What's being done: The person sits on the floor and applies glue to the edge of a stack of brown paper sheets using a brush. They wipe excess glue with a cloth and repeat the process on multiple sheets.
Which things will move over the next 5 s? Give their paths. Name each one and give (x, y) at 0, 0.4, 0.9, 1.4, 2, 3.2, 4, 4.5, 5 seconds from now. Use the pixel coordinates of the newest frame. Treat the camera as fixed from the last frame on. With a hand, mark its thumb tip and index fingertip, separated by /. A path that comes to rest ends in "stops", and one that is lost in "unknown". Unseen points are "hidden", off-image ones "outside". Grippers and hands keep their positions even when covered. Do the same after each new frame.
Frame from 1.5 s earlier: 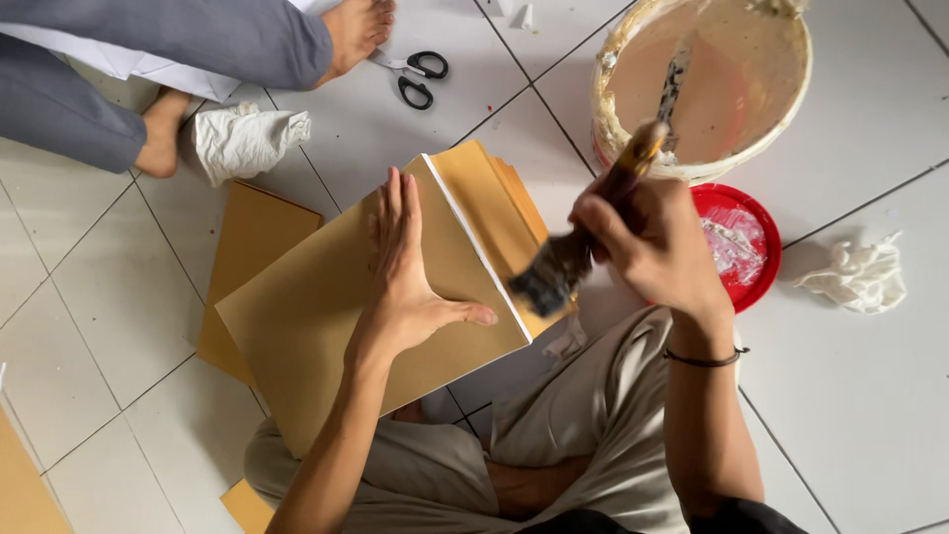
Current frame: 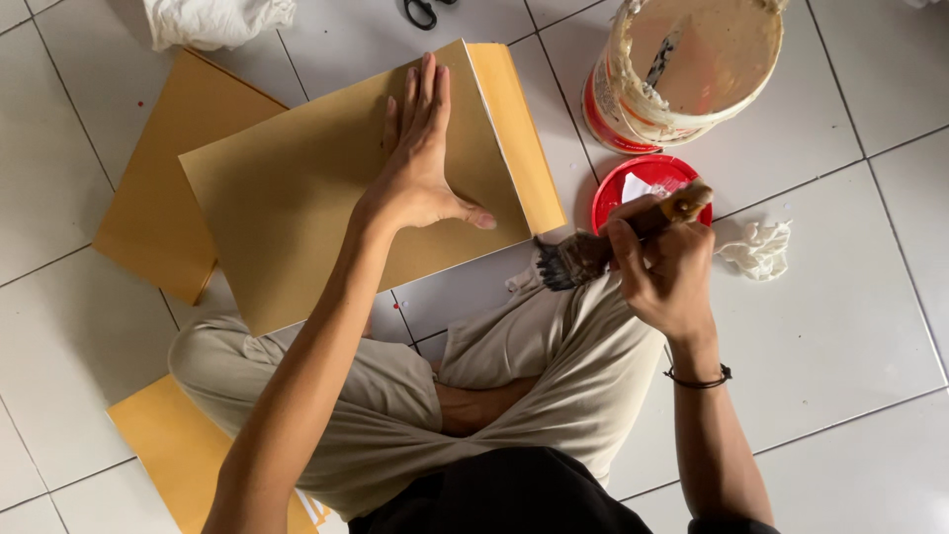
wooden-handled glue brush: (620, 237) (579, 192) (504, 128) (468, 64) (549, 198) (498, 188) outside outside (441, 6)
left hand: (495, 228)/(440, 67) (457, 66)/(434, 62) (401, 23)/(412, 40) (417, 17)/(424, 43) (430, 15)/(422, 36) (434, 11)/(425, 35) outside/(382, 22) outside/(376, 17) outside/(377, 15)
right hand: (621, 212)/(611, 233) (575, 166)/(568, 186) (500, 118)/(499, 125) (452, 59)/(462, 73) (532, 192)/(529, 200) (484, 167)/(491, 189) outside outside outside/(434, 9)

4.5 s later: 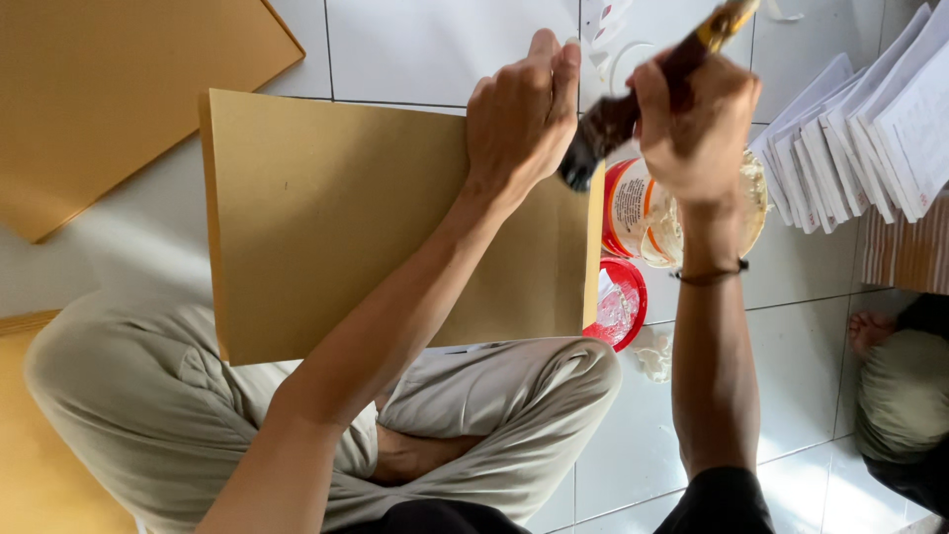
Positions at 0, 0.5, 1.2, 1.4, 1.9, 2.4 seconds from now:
wooden-handled glue brush: (652, 92) (647, 125) (637, 98) (675, 69) (671, 68) (638, 387)
left hand: (571, 49)/(554, 78) (574, 48)/(557, 78) (573, 46)/(556, 73) (570, 45)/(553, 74) (566, 42)/(548, 72) (567, 50)/(543, 95)
right hand: (641, 68)/(631, 93) (641, 101)/(631, 119) (626, 69)/(628, 101) (668, 43)/(647, 81) (665, 49)/(651, 64) (637, 368)/(627, 375)

